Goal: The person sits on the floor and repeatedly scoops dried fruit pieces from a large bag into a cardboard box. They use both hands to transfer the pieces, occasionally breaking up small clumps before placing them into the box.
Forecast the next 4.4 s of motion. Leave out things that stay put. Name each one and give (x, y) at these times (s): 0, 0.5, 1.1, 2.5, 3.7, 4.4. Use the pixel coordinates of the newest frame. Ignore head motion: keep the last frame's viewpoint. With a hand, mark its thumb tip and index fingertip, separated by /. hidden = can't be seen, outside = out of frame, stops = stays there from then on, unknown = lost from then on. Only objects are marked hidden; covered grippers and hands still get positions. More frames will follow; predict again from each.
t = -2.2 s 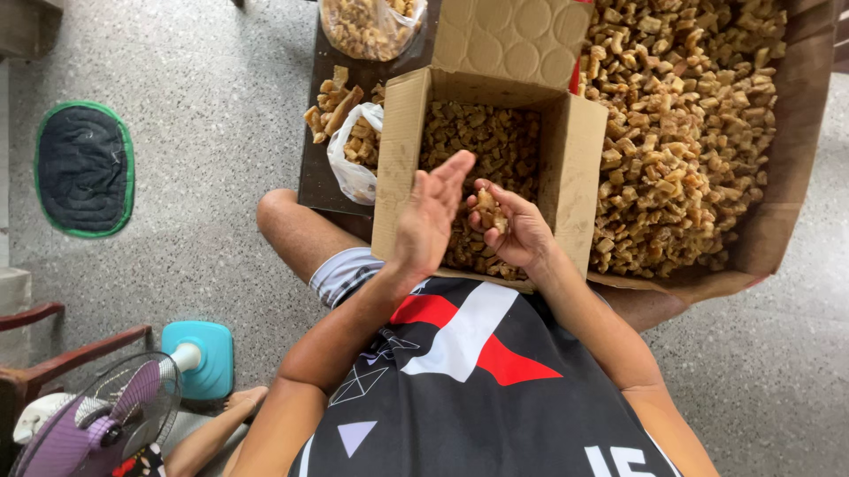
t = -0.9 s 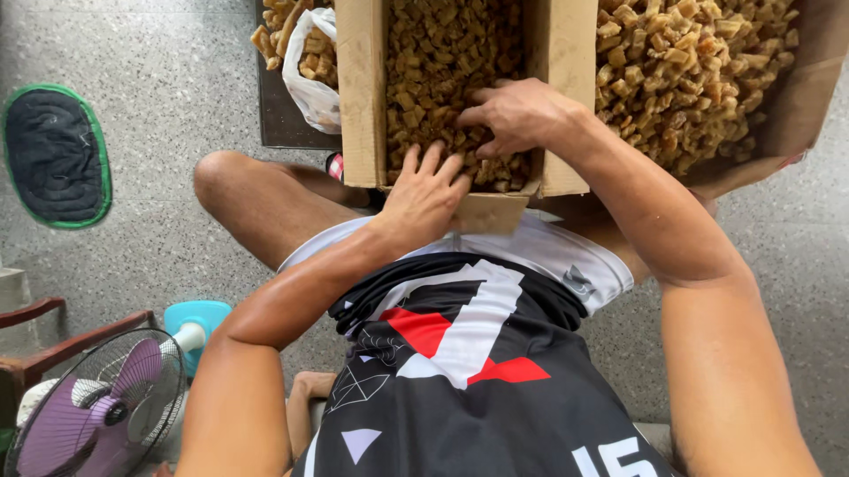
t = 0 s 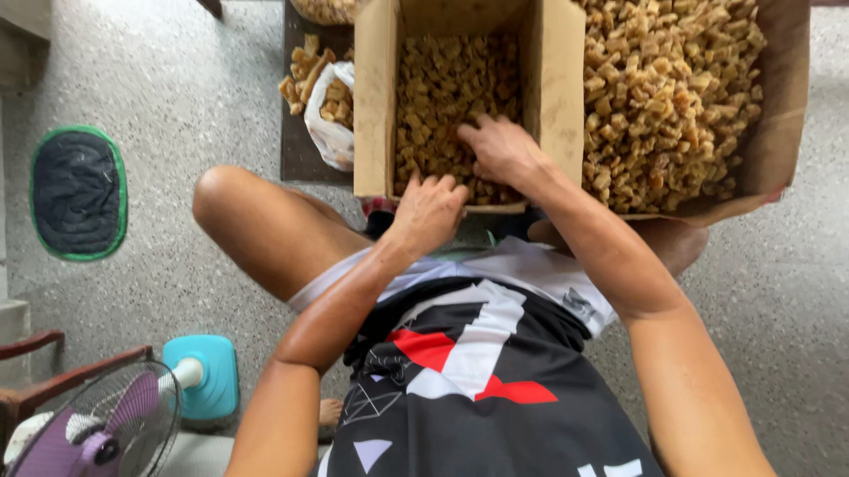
left hand: (462, 210)/(460, 199) (456, 158)/(454, 168) (434, 112)/(459, 107) (442, 124)/(459, 114) (395, 117)/(420, 97) (399, 118)/(415, 97)
right hand: (479, 166)/(461, 130) (486, 112)/(466, 103) (508, 93)/(472, 94) (485, 123)/(480, 92) (647, 37)/(671, 7) (456, 164)/(435, 121)

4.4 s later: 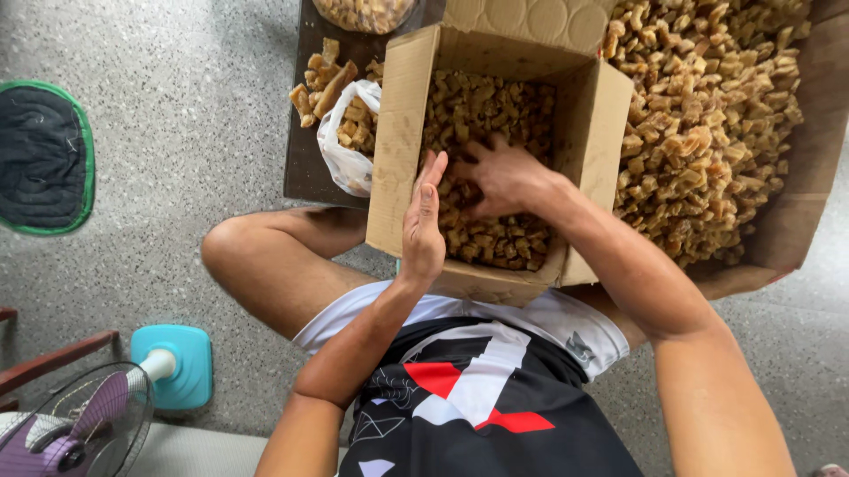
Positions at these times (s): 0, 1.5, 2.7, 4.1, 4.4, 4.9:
left hand: (426, 187)/(443, 157) (455, 184)/(471, 171) (446, 192)/(462, 166) (458, 197)/(465, 173) (451, 186)/(459, 166) (447, 185)/(454, 166)
right hand: (474, 220)/(455, 169) (542, 166)/(512, 140) (533, 161)/(504, 148) (471, 198)/(465, 159) (472, 219)/(457, 186) (483, 236)/(472, 206)

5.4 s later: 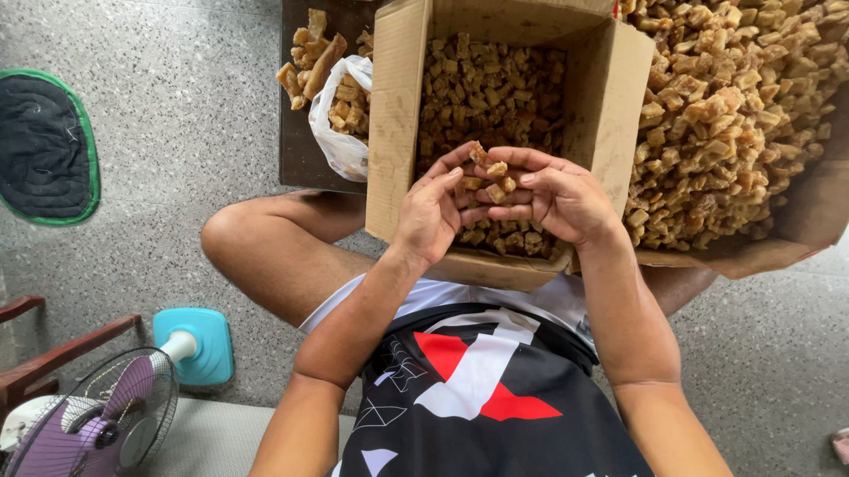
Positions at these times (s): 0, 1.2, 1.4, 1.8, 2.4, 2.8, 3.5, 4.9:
handful of dried fruit pieces: (487, 178) (474, 203) (465, 198) (458, 188) (459, 181) (474, 190) (514, 200) hidden
left hand: (452, 171)/(471, 148) (466, 177)/(472, 168) (449, 165)/(465, 171) (430, 155)/(455, 148) (434, 159)/(457, 143) (453, 163)/(459, 147) (515, 202)/(516, 153) (449, 189)/(455, 171)
right hand: (525, 180)/(495, 155) (481, 243)/(481, 214) (493, 222)/(492, 196) (552, 179)/(524, 152) (564, 163)/(522, 151) (532, 178)/(515, 155) (534, 182)/(515, 163) (478, 199)/(454, 141)

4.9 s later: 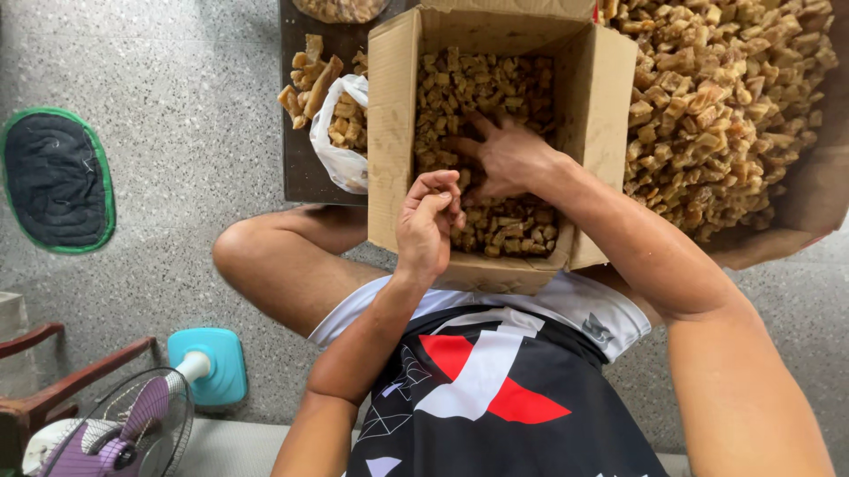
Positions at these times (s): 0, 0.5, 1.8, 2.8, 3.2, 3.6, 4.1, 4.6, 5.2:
handful of dried fruit pieces: hidden hidden (493, 188) (495, 184) (496, 185) (499, 191) (533, 175) hidden hidden
left hand: (446, 196)/(451, 178) (448, 188)/(455, 177) (450, 181)/(468, 160) (451, 182)/(462, 165) (437, 176)/(464, 161) (452, 186)/(462, 160) (476, 154)/(507, 127) (482, 197)/(481, 192) (498, 177)/(500, 178)
right hand: (476, 204)/(450, 150) (488, 219)/(475, 179) (529, 162)/(510, 151) (530, 157)/(514, 141) (540, 150)/(517, 138) (527, 162)/(522, 141) (539, 138)/(525, 135) (681, 135)/(718, 101) (547, 174)/(538, 153)

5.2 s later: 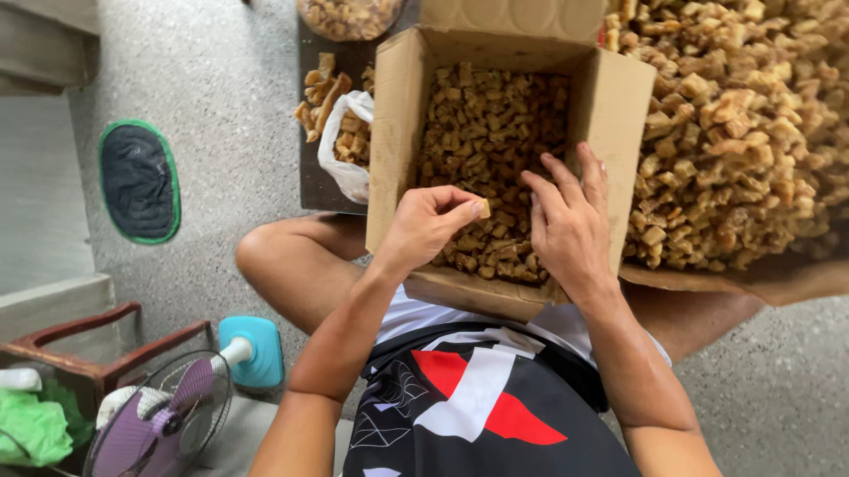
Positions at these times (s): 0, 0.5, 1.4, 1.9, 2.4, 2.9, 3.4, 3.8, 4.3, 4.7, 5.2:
handful of dried fruit pieces: hidden hidden hidden hidden (463, 201) (475, 211) (481, 203) (474, 202) (487, 213) (488, 203) (636, 154)
left hand: (482, 201)/(488, 201) outside (486, 233)/(464, 216) (487, 210)/(474, 204) (422, 173)/(441, 175) (445, 187)/(464, 178) (435, 193)/(464, 163) (435, 196)/(464, 160) (453, 208)/(468, 159) (452, 228)/(474, 171) (414, 181)/(434, 157)
right hand: (538, 197)/(529, 175) (533, 198)/(527, 179) (495, 163)/(501, 114) (496, 187)/(488, 162) (491, 195)/(485, 175) (499, 212)/(478, 178) (539, 172)/(507, 162) (483, 204)/(485, 181) (481, 205)/(487, 181) (478, 215)/(484, 179) (612, 169)/(632, 135)

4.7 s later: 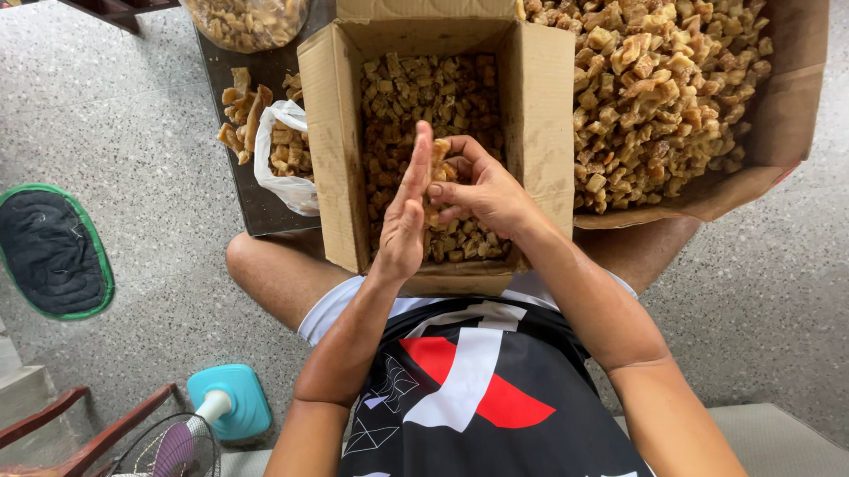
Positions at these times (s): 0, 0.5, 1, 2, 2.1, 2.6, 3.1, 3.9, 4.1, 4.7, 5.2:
handful of dried fruit pieces: (442, 175) (571, 96) hidden hidden hidden hidden hidden hidden hidden hidden hidden
handful of dried fruit pieces: hidden hidden hidden hidden hidden hidden hidden (444, 208) (449, 202) (459, 194) (457, 200)
left hand: (412, 203)/(421, 142) (364, 168)/(379, 141) (373, 166)/(374, 140) (382, 160)/(394, 142) (378, 157)/(390, 139) (349, 149)/(360, 131) (370, 151)/(373, 135) (399, 190)/(424, 172) (404, 193)/(424, 170) (428, 213)/(439, 193) (424, 217)/(426, 186)
right hand: (435, 188)/(433, 152) (552, 115)/(563, 79) (518, 135)/(542, 72) (428, 192)/(439, 150) (430, 194)/(438, 155) (434, 219)/(444, 176) (446, 233)/(436, 184) (471, 182)/(435, 165) (491, 162)/(446, 162) (495, 155)/(452, 156) (493, 164)/(456, 160)

